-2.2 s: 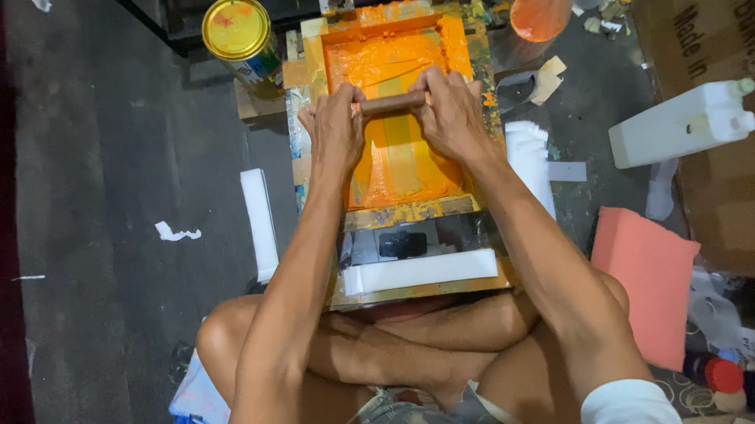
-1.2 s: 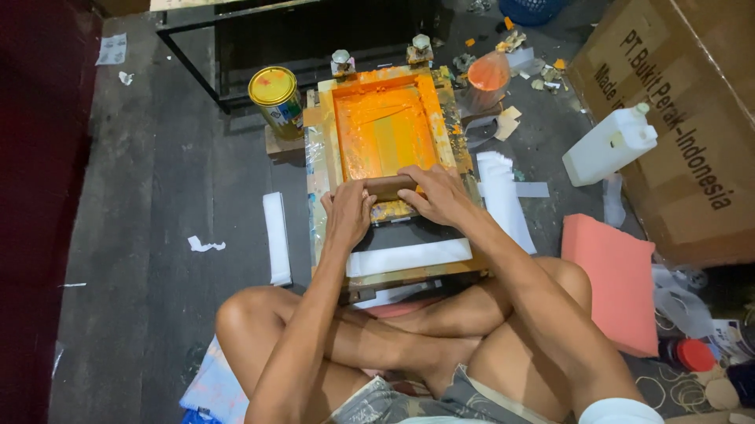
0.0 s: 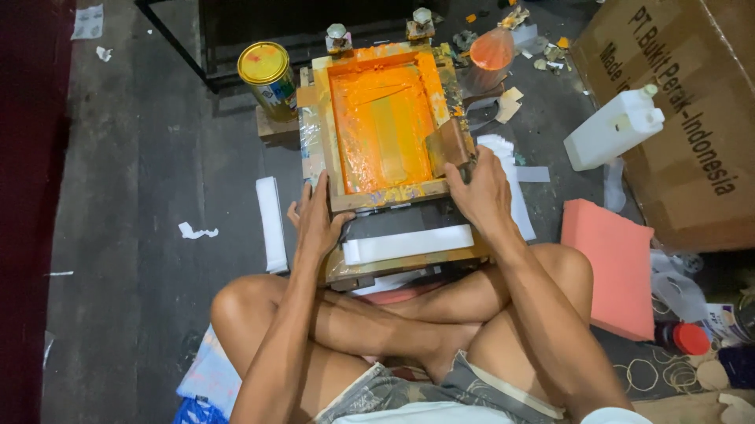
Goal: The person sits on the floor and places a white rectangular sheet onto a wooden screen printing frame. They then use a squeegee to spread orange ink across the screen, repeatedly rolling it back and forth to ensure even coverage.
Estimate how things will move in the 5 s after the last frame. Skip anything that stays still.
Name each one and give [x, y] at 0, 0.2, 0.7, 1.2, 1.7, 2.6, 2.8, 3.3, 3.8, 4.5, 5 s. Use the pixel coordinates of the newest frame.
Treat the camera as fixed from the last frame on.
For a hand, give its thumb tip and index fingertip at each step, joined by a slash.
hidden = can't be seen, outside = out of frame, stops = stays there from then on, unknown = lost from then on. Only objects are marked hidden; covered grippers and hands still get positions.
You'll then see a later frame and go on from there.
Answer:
wooden screen printing frame with orange ink: [385, 127] [386, 126] [385, 86] [385, 96] [386, 126] stops
translucent white strip: hidden hidden [392, 175] [396, 206] [405, 164] [258, 185] [265, 198] [271, 219] [265, 218] [271, 221] [271, 221]
left hand: [352, 215]/[323, 171] [351, 211]/[323, 168] [332, 147]/[288, 113] [338, 167]/[301, 134] [350, 214]/[325, 182] [256, 199]/[261, 200] [256, 209]/[261, 208] [260, 228]/[261, 235] [258, 226]/[255, 237] [292, 199]/[292, 197] [367, 224]/[374, 214]
right hand: [447, 168]/[476, 151] [427, 200]/[430, 203] [408, 219]/[407, 212] [423, 206]/[410, 204] [422, 146]/[418, 139] [273, 206]/[272, 185] [270, 215]/[271, 204] [286, 247]/[288, 232] [281, 245]/[282, 237] [315, 202]/[303, 195] [404, 218]/[393, 210]

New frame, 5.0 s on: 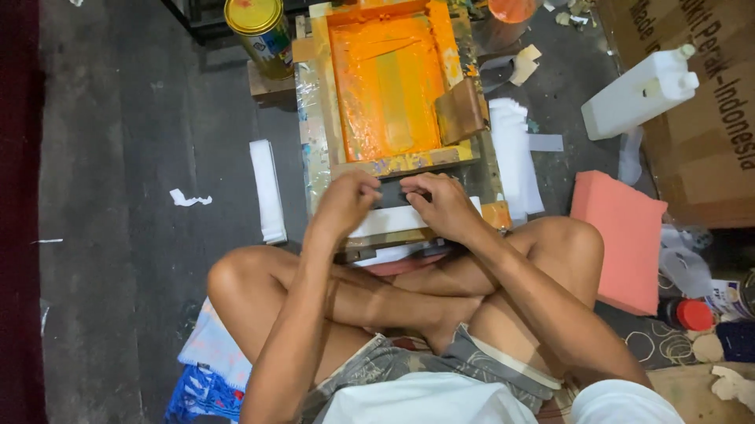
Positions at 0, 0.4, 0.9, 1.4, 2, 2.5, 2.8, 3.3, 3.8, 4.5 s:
wooden screen printing frame with orange ink: [389, 85] [389, 85] [389, 85] [389, 85] [389, 85] [389, 85] [391, 86] [390, 48] [390, 31] [393, 32]
translucent white strip: [399, 219] [399, 219] [412, 216] [414, 212] [427, 155] [449, 190] [449, 222] [428, 189] [394, 124] [396, 126]
left hand: [371, 198]/[377, 188] [397, 217]/[399, 206] [394, 210]/[396, 215] [406, 200]/[409, 201] [392, 180]/[395, 177] [353, 194]/[331, 155] [349, 185]/[334, 167] [328, 123]/[299, 96] [315, 86]/[286, 61] [317, 89]/[291, 66]
right hand: [411, 194]/[399, 184] [429, 215]/[422, 204] [428, 213]/[424, 205] [426, 202]/[425, 197] [428, 178]/[430, 168] [453, 173]/[445, 169] [447, 202]/[438, 206] [433, 173]/[427, 173] [413, 187]/[409, 178] [398, 189]/[395, 173]

